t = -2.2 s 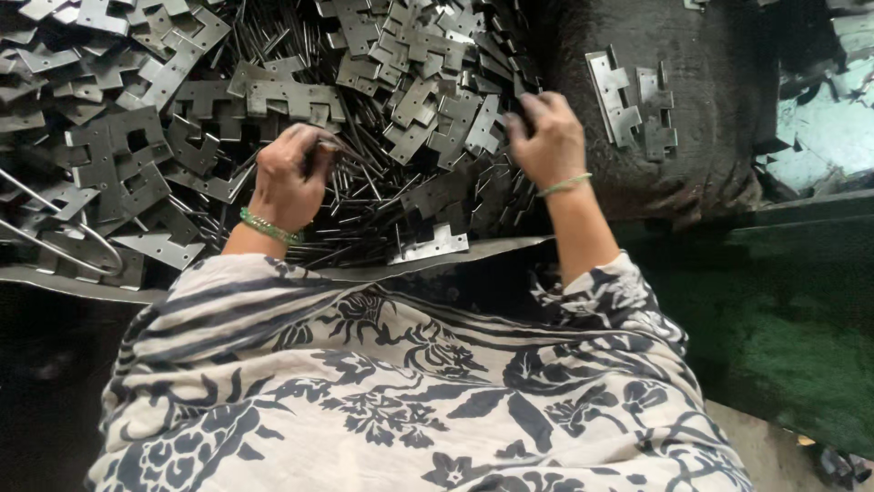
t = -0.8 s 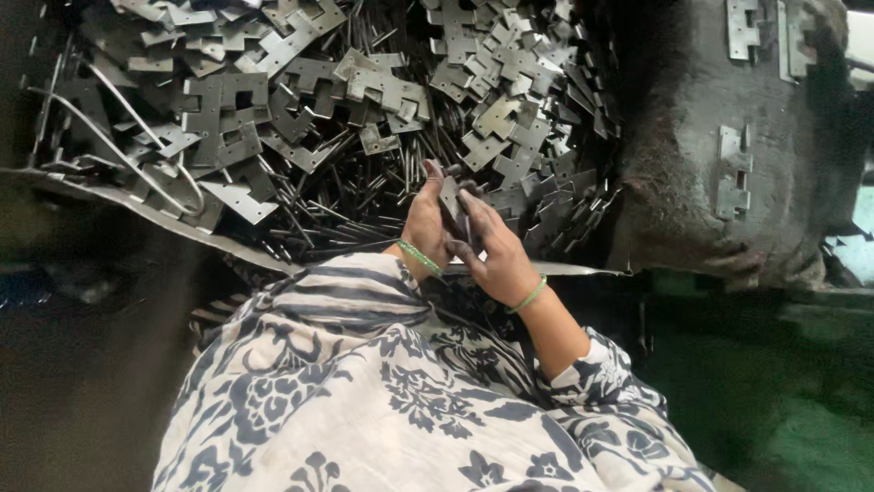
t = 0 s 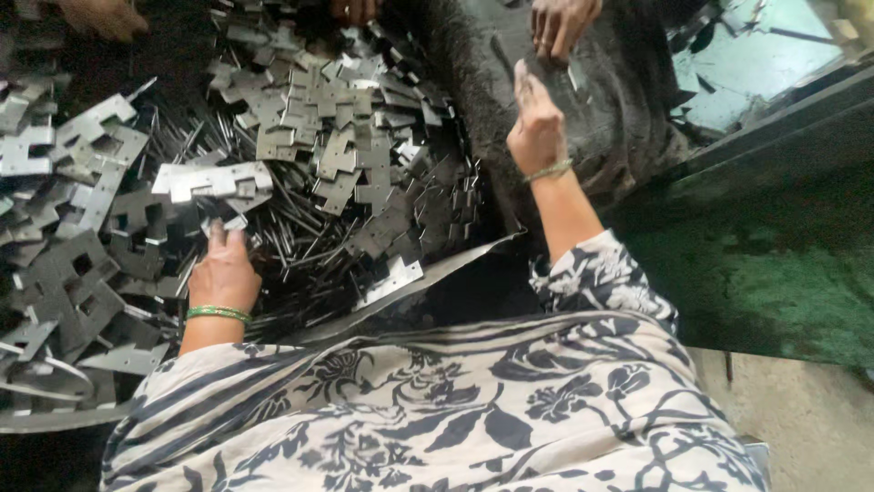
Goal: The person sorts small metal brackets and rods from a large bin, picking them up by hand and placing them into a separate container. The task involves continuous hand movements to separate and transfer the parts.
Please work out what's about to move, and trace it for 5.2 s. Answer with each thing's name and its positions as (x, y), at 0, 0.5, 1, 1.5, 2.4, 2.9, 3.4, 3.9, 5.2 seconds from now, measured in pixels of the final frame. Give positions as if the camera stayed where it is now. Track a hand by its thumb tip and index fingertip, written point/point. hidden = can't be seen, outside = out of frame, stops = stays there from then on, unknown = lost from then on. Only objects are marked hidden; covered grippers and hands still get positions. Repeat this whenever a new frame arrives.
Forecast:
metal hinge bracket: (508, 66) (538, 87) (538, 87) (538, 87) (538, 87) (538, 87) hidden hidden hidden
metal hinge bracket: (227, 227) (265, 227) (276, 192) (243, 210) hidden hidden hidden hidden hidden
metal hinge bracket: hidden (421, 170) (396, 191) (406, 219) outside (498, 95) (509, 98) (431, 178) (431, 178)
metal hinge bracket: hidden hidden hidden hidden hidden (153, 292) (197, 266) (237, 259) hidden
metal hinge bracket: hidden hidden hidden hidden hidden hidden hidden (405, 203) (345, 224)
left hand: (248, 260)/(242, 237) (244, 248)/(226, 221) (276, 211)/(275, 188) (249, 202)/(247, 195) (274, 291)/(262, 241) (143, 302)/(152, 297) (155, 309)/(144, 275) (255, 267)/(251, 260) (337, 258)/(318, 227)
right hand: (531, 108)/(523, 62) (442, 215)/(462, 177) (453, 197)/(465, 175) (486, 182)/(487, 165) (390, 239)/(371, 200) (524, 125)/(536, 79) (536, 118)/(537, 71) (417, 226)/(388, 204) (375, 240)/(361, 212)

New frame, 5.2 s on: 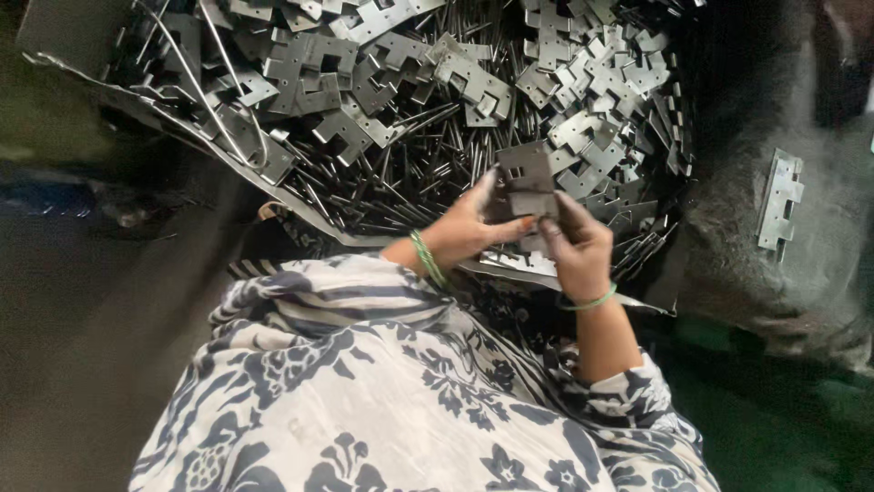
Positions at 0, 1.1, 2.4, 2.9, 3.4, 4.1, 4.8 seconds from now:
metal hinge bracket: (529, 191) (782, 196) hidden hidden hidden hidden hidden
metal hinge bracket: hidden (349, 110) (288, 117) (462, 198) hidden hidden hidden
metal hinge bracket: hidden (551, 241) (627, 218) (526, 181) (593, 205) (814, 191) hidden
metal hinge bracket: hidden hidden hidden hidden hidden (347, 119) (459, 144)
left hand: (506, 213)/(500, 178) (305, 81)/(334, 79) (304, 93)/(310, 93) (452, 171)/(475, 161) (387, 144)/(380, 118) (356, 139)/(350, 127) (427, 156)/(427, 128)
right hand: (543, 221)/(548, 191) (538, 275)/(555, 250) (670, 243)/(693, 224) (522, 195)/(544, 142) (611, 236)/(612, 200) (775, 199)/(790, 188) (579, 190)/(638, 150)

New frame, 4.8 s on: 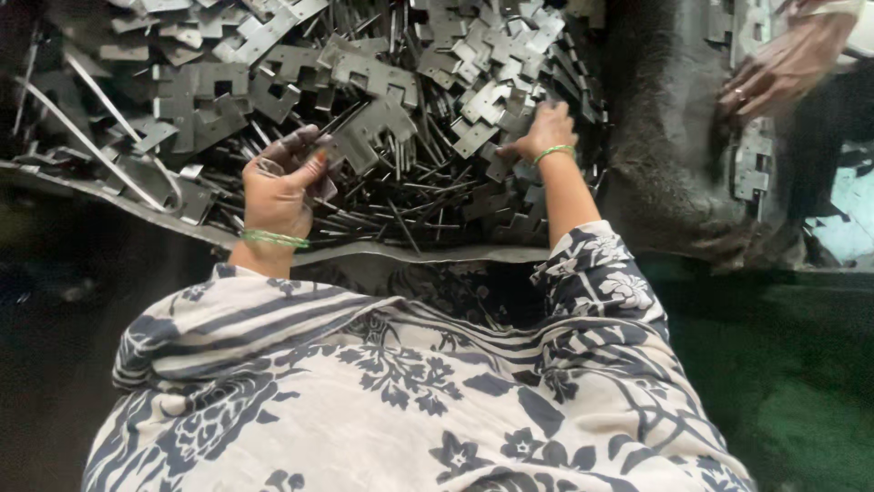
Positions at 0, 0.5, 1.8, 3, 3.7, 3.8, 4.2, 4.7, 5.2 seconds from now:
metal hinge bracket: (358, 139) (404, 219) hidden hidden hidden hidden hidden hidden hidden
metal hinge bracket: (544, 109) (528, 119) (497, 170) (699, 135) (699, 135) (699, 135) (699, 135) hidden hidden
metal hinge bracket: hidden hidden hidden hidden (321, 138) (396, 135) (374, 148) (415, 185) hidden
metal hinge bracket: hidden hidden hidden (535, 151) (525, 172) (535, 178) (570, 197) (467, 170) (657, 131)
left hand: (327, 159)/(320, 130) (399, 215)/(404, 213) (442, 122)/(431, 115) (383, 154)/(402, 141) (314, 114)/(318, 76) (383, 160)/(385, 119) (368, 162)/(369, 146) (400, 156)/(429, 151) (422, 150)/(377, 132)
right hand: (500, 155)/(546, 103) (518, 139)/(543, 108) (506, 188)/(509, 147) (530, 177)/(543, 143) (544, 164)/(545, 145) (560, 170)/(557, 157) (602, 186)/(595, 180) (471, 194)/(487, 147) (657, 156)/(678, 126)

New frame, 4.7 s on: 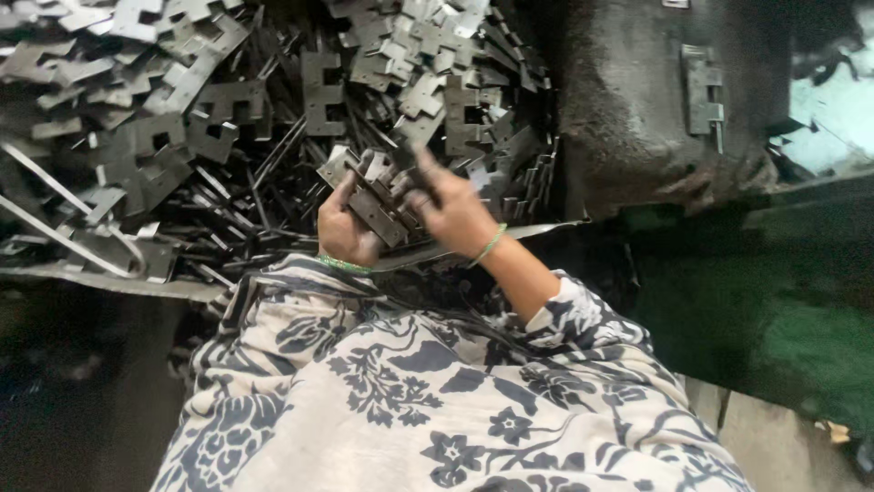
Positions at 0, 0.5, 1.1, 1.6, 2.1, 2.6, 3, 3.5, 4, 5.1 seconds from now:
metal hinge bracket: (407, 171) (599, 86) (637, 82) (637, 82) (637, 82) (637, 82) hidden hidden hidden hidden
metal hinge bracket: (372, 168) (378, 170) (369, 156) (404, 215) (338, 191) hidden hidden hidden hidden hidden
metal hinge bracket: hidden hidden (455, 177) (450, 174) (476, 166) (474, 152) (629, 26) (647, 73) (647, 73) hidden
metal hinge bracket: (322, 93) (322, 93) (322, 93) (322, 93) (322, 93) (322, 93) (284, 105) (266, 94) (404, 171) hidden
metal hinge bracket: hidden hidden hidden hidden hidden hidden hidden (487, 147) (517, 140) (407, 152)
left hand: (338, 171)/(366, 160) (368, 158)/(323, 149) (373, 167)/(361, 145) (412, 224)/(407, 210) (351, 169)/(360, 154) (382, 156)/(380, 143) (305, 146)/(260, 112) (256, 147)/(238, 118) (395, 188)/(380, 173) (394, 157)/(382, 132)
right hand: (419, 193)/(422, 144) (604, 112)/(620, 76) (470, 199)/(457, 160) (515, 168)/(515, 160) (493, 178)/(494, 139) (470, 185)/(464, 151) (611, 86)/(618, 36) (496, 175)/(482, 150) (531, 178)/(517, 158) (432, 199)/(414, 141)

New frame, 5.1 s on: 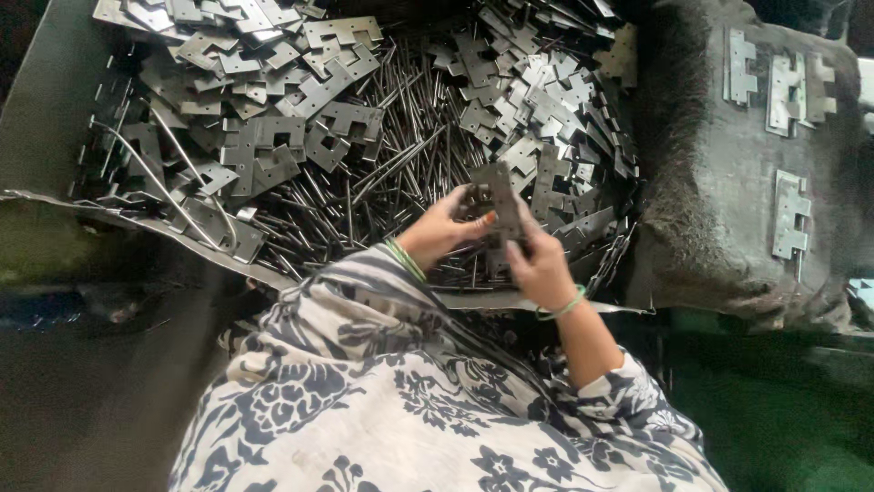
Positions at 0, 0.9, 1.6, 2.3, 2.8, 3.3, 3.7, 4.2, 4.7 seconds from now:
metal hinge bracket: (503, 208) (778, 140) (744, 179) hidden hidden hidden hidden hidden hidden
metal hinge bracket: hidden (359, 138) (376, 208) (313, 219) (390, 236) (298, 215) hidden hidden hidden
metal hinge bracket: hidden hidden (541, 226) (560, 254) (575, 248) (579, 247) (462, 248) (760, 165) (745, 193)
left hand: (486, 208)/(475, 182) (339, 138)/(333, 128) (361, 185)/(360, 169) (348, 236)/(335, 201) (376, 238)/(381, 225) (284, 186)/(306, 183) (442, 223)/(470, 219) (431, 263)/(442, 241) (426, 216)/(434, 218)
right hand: (510, 253)/(508, 199) (748, 186)/(786, 141) (554, 240)/(543, 230) (586, 263)/(579, 245) (610, 246)/(619, 232) (583, 251)/(580, 225) (477, 276)/(478, 224) (731, 183)/(765, 140) (600, 234)/(606, 199)

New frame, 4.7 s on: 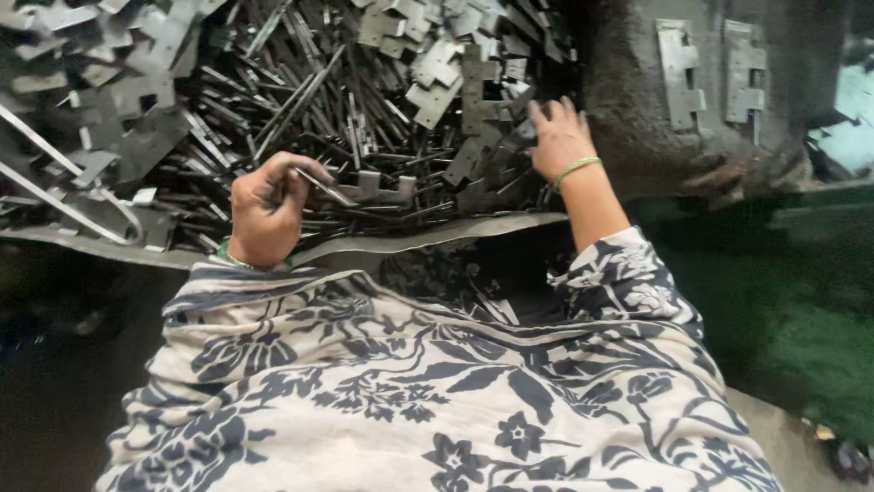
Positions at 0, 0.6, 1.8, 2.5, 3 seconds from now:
metal hinge bracket: (317, 184) (133, 168) (189, 164) hidden hidden
metal hinge bracket: (526, 123) (490, 153) (471, 175) (397, 216) (704, 57)
left hand: (299, 176)/(317, 174) (215, 186)/(168, 137) (196, 137)/(210, 130) (377, 191)/(398, 173) (387, 203)/(415, 175)
right hand: (530, 146)/(529, 105) (536, 146)/(538, 136) (470, 214)/(466, 182) (415, 252)/(396, 194) (674, 92)/(713, 30)

